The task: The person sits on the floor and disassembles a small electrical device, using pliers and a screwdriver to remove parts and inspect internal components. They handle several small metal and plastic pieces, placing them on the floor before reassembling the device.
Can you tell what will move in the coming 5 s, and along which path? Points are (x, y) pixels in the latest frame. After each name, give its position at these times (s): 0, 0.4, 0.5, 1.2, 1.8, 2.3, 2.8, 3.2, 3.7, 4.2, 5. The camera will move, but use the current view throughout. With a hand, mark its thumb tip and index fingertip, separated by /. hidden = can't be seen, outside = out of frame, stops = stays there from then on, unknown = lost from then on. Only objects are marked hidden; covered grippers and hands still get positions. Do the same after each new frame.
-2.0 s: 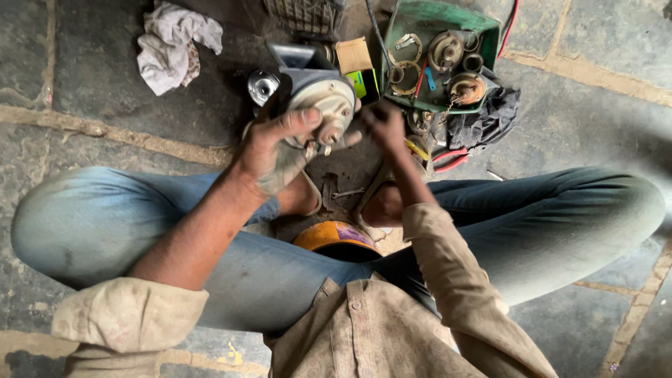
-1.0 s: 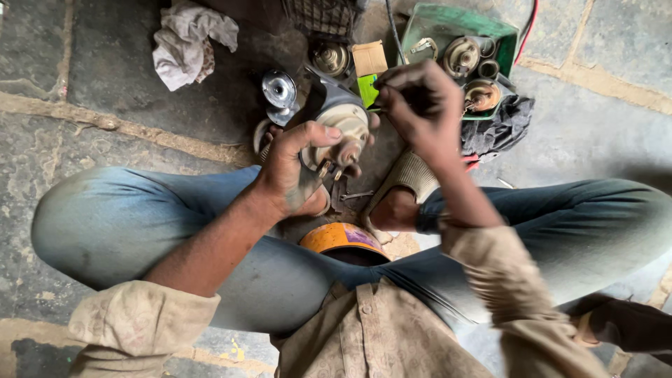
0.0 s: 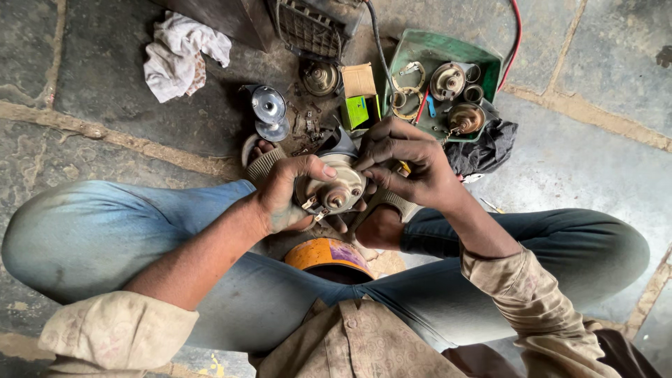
black and silver snail horn: (335, 176) (335, 178) (334, 177) (331, 179) (330, 180) (327, 179) (329, 183) (330, 183) (320, 147) (330, 147) (330, 145)
small metal wrench: (342, 212) (342, 212) (342, 212) (342, 212) (342, 212) (342, 212) (342, 212) (342, 212) (342, 212) (349, 192) (367, 140)
small metal screw: (355, 168) (358, 170) (358, 170) (356, 172) (358, 171) (355, 173) (356, 177) (356, 178) (342, 131) (352, 131) hidden
left hand: (326, 169)/(362, 176) (327, 170)/(361, 178) (328, 169)/(360, 176) (324, 170)/(362, 181) (322, 169)/(358, 179) (321, 171)/(354, 177) (320, 175)/(355, 187) (324, 177)/(358, 186) (313, 134)/(338, 135) (324, 145)/(349, 141) (341, 168)/(347, 138)
right hand: (368, 178)/(361, 166) (368, 181)/(363, 170) (367, 180)/(362, 170) (368, 184)/(361, 170) (368, 190)/(374, 180) (367, 191)/(370, 182) (364, 190)/(368, 181) (365, 188)/(362, 174) (344, 202)/(336, 183) (331, 195)/(317, 170) (386, 151)/(377, 137)

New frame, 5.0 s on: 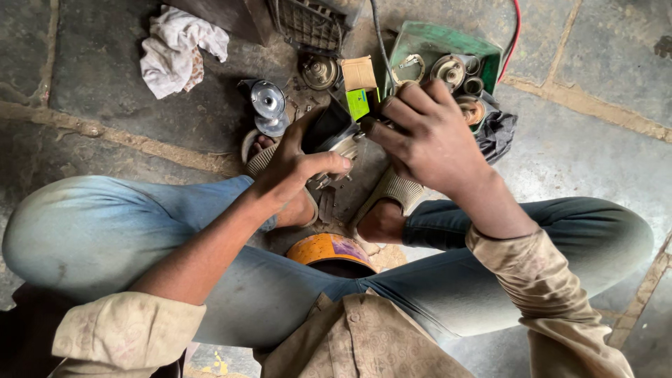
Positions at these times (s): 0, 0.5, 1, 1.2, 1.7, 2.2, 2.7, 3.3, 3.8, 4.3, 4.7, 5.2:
black and silver snail horn: (332, 139) (333, 136) (330, 136) (332, 141) (330, 141) (327, 140) (334, 147) (331, 141) (321, 127) (309, 125) (304, 124) (302, 123)
small metal wrench: (370, 132) (372, 127) (372, 127) (370, 134) (369, 129) (366, 136) (369, 146) (368, 142) (372, 125) (355, 149) (358, 146) (352, 153)
left hand: (343, 162)/(348, 131) (343, 161)/(347, 126) (341, 160)/(346, 126) (342, 167)/(349, 135) (343, 167)/(348, 134) (341, 164)/(345, 130) (345, 173)/(344, 141) (341, 169)/(349, 134) (327, 144)/(341, 128) (296, 123)/(320, 112) (291, 120)/(317, 107) (288, 122)/(311, 107)
right hand: (388, 144)/(379, 130) (384, 134)/(388, 121) (371, 134)/(379, 125) (375, 142)/(388, 138) (376, 143)/(375, 129) (363, 137)/(367, 135) (383, 154)/(385, 142) (379, 150)/(386, 138) (373, 133)/(380, 127) (341, 157)/(337, 164) (352, 147)/(350, 152) (341, 159)/(339, 161)

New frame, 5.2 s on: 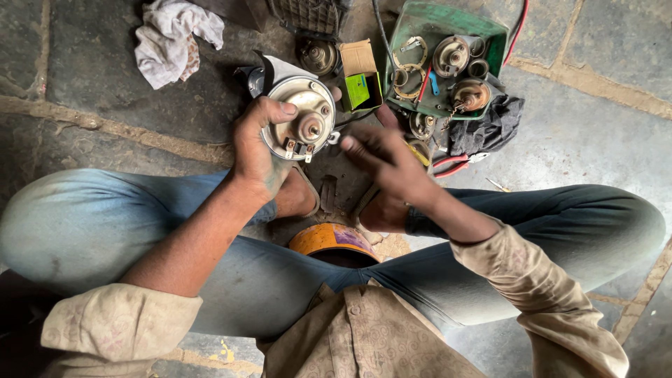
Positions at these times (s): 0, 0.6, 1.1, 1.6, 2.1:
small metal wrench: (352, 141) (357, 137) (345, 168) (336, 161) (363, 140)
small metal screw: (313, 86) (317, 88) (319, 96) (315, 91) (324, 99)
left hand: (284, 109)/(309, 93) (289, 112)/(310, 95) (291, 114)/(311, 98) (287, 111)/(320, 92) (293, 117)/(322, 106)
right hand: (341, 147)/(339, 149) (345, 153)/(336, 156) (340, 154)/(323, 167) (334, 140)/(326, 163) (351, 144)/(351, 141)

